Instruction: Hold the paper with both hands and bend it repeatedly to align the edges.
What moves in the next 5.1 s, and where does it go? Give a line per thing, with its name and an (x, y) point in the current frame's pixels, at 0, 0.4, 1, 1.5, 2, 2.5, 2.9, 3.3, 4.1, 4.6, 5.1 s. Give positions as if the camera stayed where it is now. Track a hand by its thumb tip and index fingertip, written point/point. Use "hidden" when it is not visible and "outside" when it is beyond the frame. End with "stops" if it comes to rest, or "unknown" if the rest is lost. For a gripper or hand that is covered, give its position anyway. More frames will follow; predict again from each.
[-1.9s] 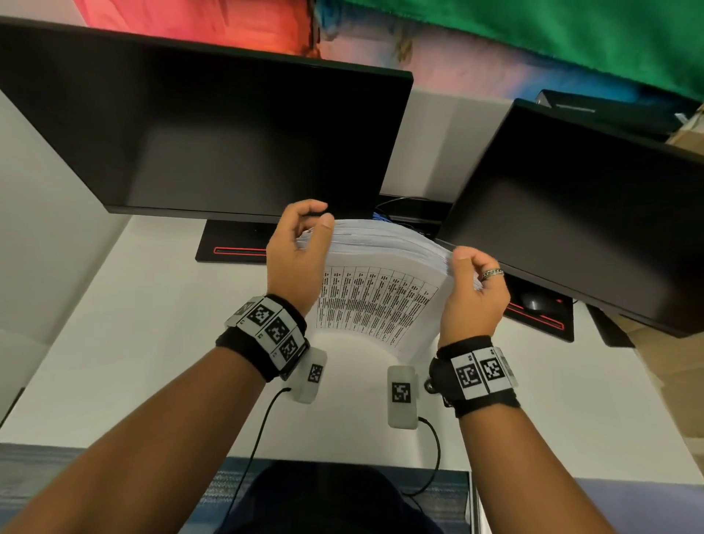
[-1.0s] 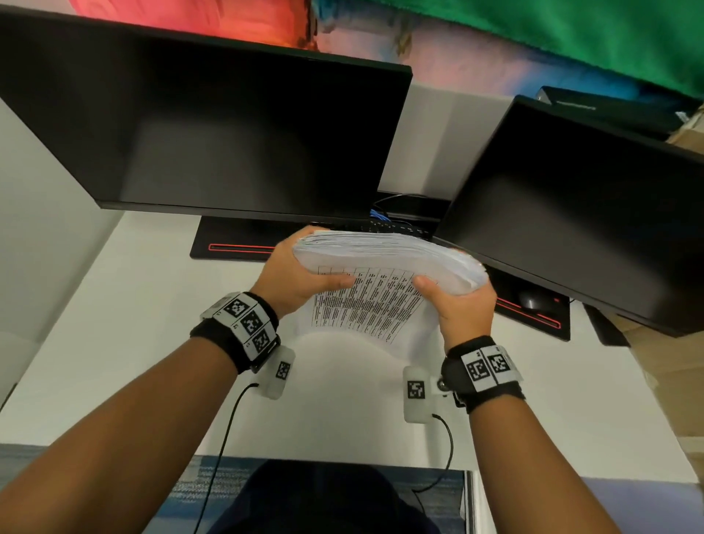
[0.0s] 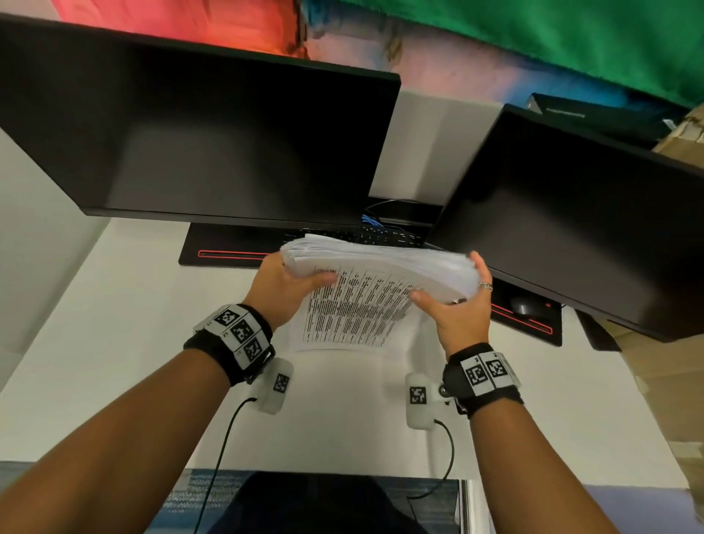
stack of printed paper: (368, 293) (377, 278) (367, 281) (340, 276) (352, 257) (352, 293) (357, 300) (359, 296) stops
left hand: (334, 276)/(332, 253) (341, 269)/(321, 247) (308, 225)/(308, 217) (321, 233)/(313, 226) (258, 254)/(171, 192) (299, 296)/(290, 282) (302, 295)/(295, 274) (297, 263)/(285, 242) (295, 249)/(290, 238) (297, 243)/(290, 238) (288, 241)/(296, 242)
right hand: (410, 298)/(455, 259) (408, 289)/(436, 269) (408, 282)/(432, 262) (404, 264)/(430, 237) (415, 268)/(424, 243) (395, 316)/(412, 298) (409, 310)/(433, 293) (434, 292)/(451, 280) (425, 295)/(423, 288) (429, 295)/(429, 288) (427, 298)/(434, 301)

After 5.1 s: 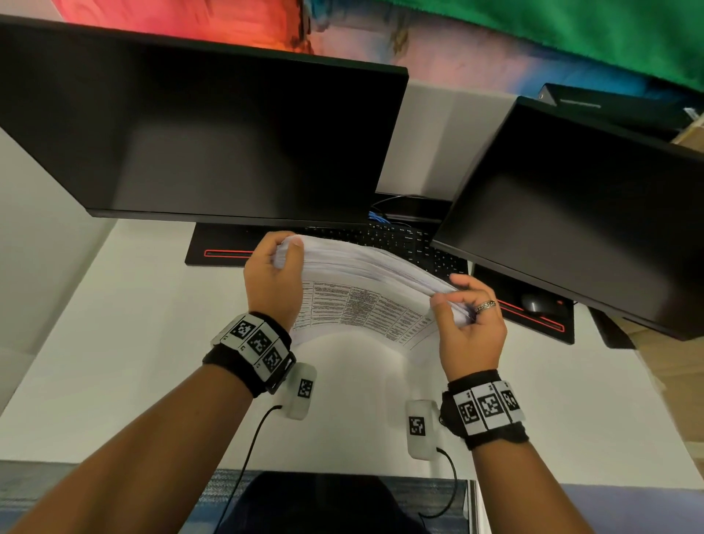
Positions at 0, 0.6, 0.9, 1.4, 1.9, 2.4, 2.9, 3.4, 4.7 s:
stack of printed paper: (364, 293) (362, 296) (362, 290) (363, 291) (364, 295) (354, 261) (356, 252) (360, 285) (362, 288)
left hand: (294, 242)/(302, 243) (293, 240)/(297, 233) (295, 240)/(296, 230) (293, 246)/(296, 238) (294, 247)/(293, 234) (369, 223)/(341, 214) (312, 235)/(286, 211) (323, 281)/(315, 258) (306, 234)/(310, 217)
right hand: (437, 298)/(444, 302) (452, 279)/(466, 272) (435, 282)/(464, 265) (449, 282)/(459, 273) (451, 270)/(461, 261) (385, 275)/(404, 230) (398, 266)/(410, 238) (392, 299)/(407, 276) (413, 286)/(435, 269)

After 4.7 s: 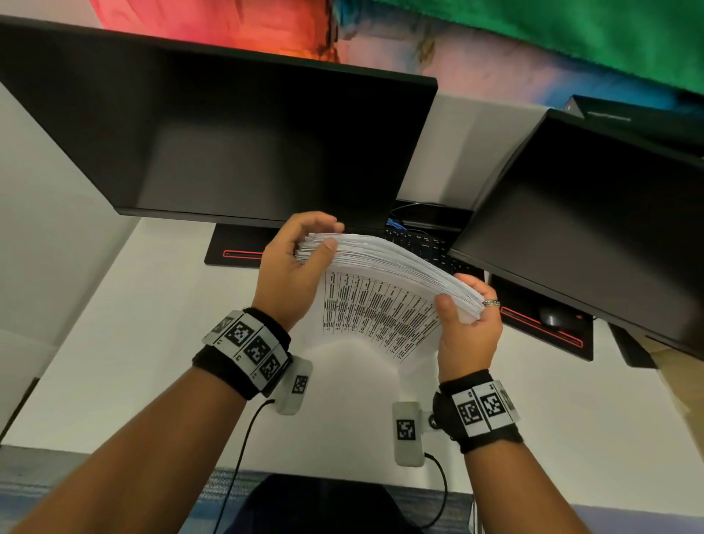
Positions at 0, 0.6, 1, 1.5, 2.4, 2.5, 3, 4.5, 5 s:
stack of printed paper: (383, 295) (390, 295) (389, 307) (387, 303) (389, 301) (390, 301) (391, 300) (388, 275) (389, 294)
left hand: (329, 239)/(334, 223) (347, 275)/(340, 240) (360, 303)/(337, 254) (353, 275)/(328, 257) (359, 293)/(326, 239) (359, 289)/(343, 255) (353, 278)/(352, 259) (347, 269)/(338, 252) (329, 235)/(325, 222)
right hand: (433, 296)/(456, 279) (427, 293)/(452, 276) (416, 319)/(463, 286) (430, 299)/(464, 283) (432, 309)/(469, 275) (430, 310)/(477, 277) (413, 309)/(466, 272) (416, 300)/(438, 278) (417, 321)/(445, 291)

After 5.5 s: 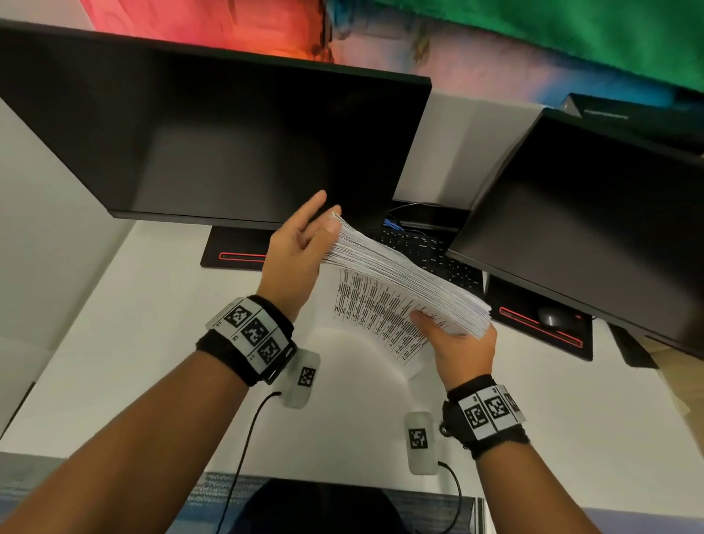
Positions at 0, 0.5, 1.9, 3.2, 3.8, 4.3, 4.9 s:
stack of printed paper: (389, 293) (386, 305) (368, 299) (368, 312) (367, 309) (366, 307) (365, 320)
left hand: (335, 228)/(320, 195) (350, 282)/(339, 261) (291, 276)/(280, 267) (279, 266)/(293, 261) (291, 272)/(295, 273) (276, 269)/(282, 252) (315, 319)/(294, 291)
right hand: (416, 317)/(432, 295) (421, 320)/(438, 301) (420, 291)/(426, 271) (451, 301)/(458, 293) (435, 304)/(454, 284) (444, 301)/(466, 282) (418, 334)/(445, 305)

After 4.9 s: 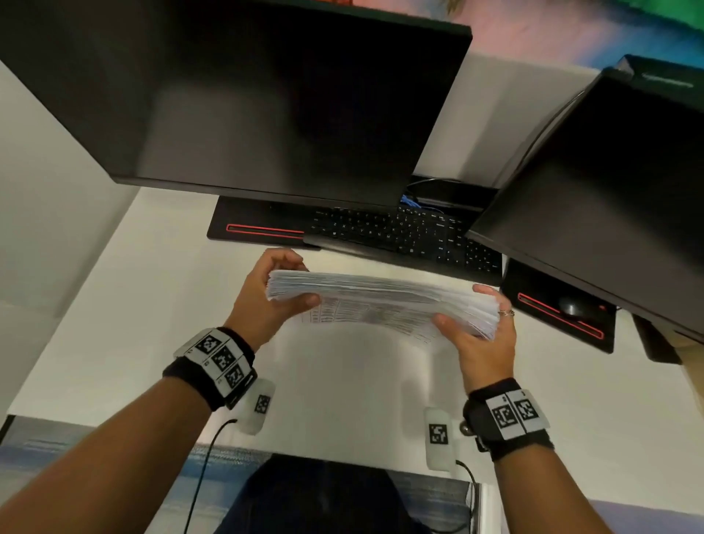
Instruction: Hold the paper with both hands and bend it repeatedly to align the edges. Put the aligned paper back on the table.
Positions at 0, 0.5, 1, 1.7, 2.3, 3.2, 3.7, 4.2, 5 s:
stack of printed paper: (377, 303) (381, 295) (377, 297) (386, 296) (406, 227) (376, 277) (384, 283) (391, 267) (356, 345)
left hand: (324, 300)/(304, 270) (324, 288)/(329, 278) (304, 268)/(295, 260) (367, 281)/(356, 245) (333, 234)/(326, 219) (335, 268)/(296, 192) (350, 279)/(324, 246) (349, 251)/(316, 207) (320, 311)/(301, 300)
right hand: (434, 320)/(465, 291) (436, 313)/(450, 294) (438, 308)/(452, 294) (438, 295)/(464, 281) (435, 266)/(459, 246) (406, 300)/(419, 283) (413, 295)/(440, 269) (440, 274)/(470, 247) (399, 329)/(413, 318)

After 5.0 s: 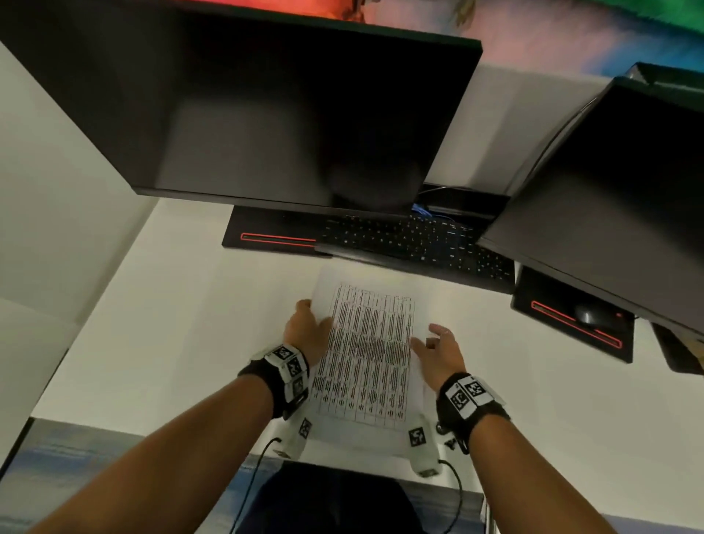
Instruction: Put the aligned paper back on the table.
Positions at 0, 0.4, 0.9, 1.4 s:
stack of printed paper: (368, 352) (364, 354) (278, 309) (262, 321)
left hand: (333, 318)/(314, 308) (305, 330)/(314, 319) (220, 288)/(224, 280) (206, 296)/(208, 286)
right hand: (411, 336)/(426, 325) (415, 342)/(410, 338) (328, 303)/(323, 298) (313, 317)/(313, 309)

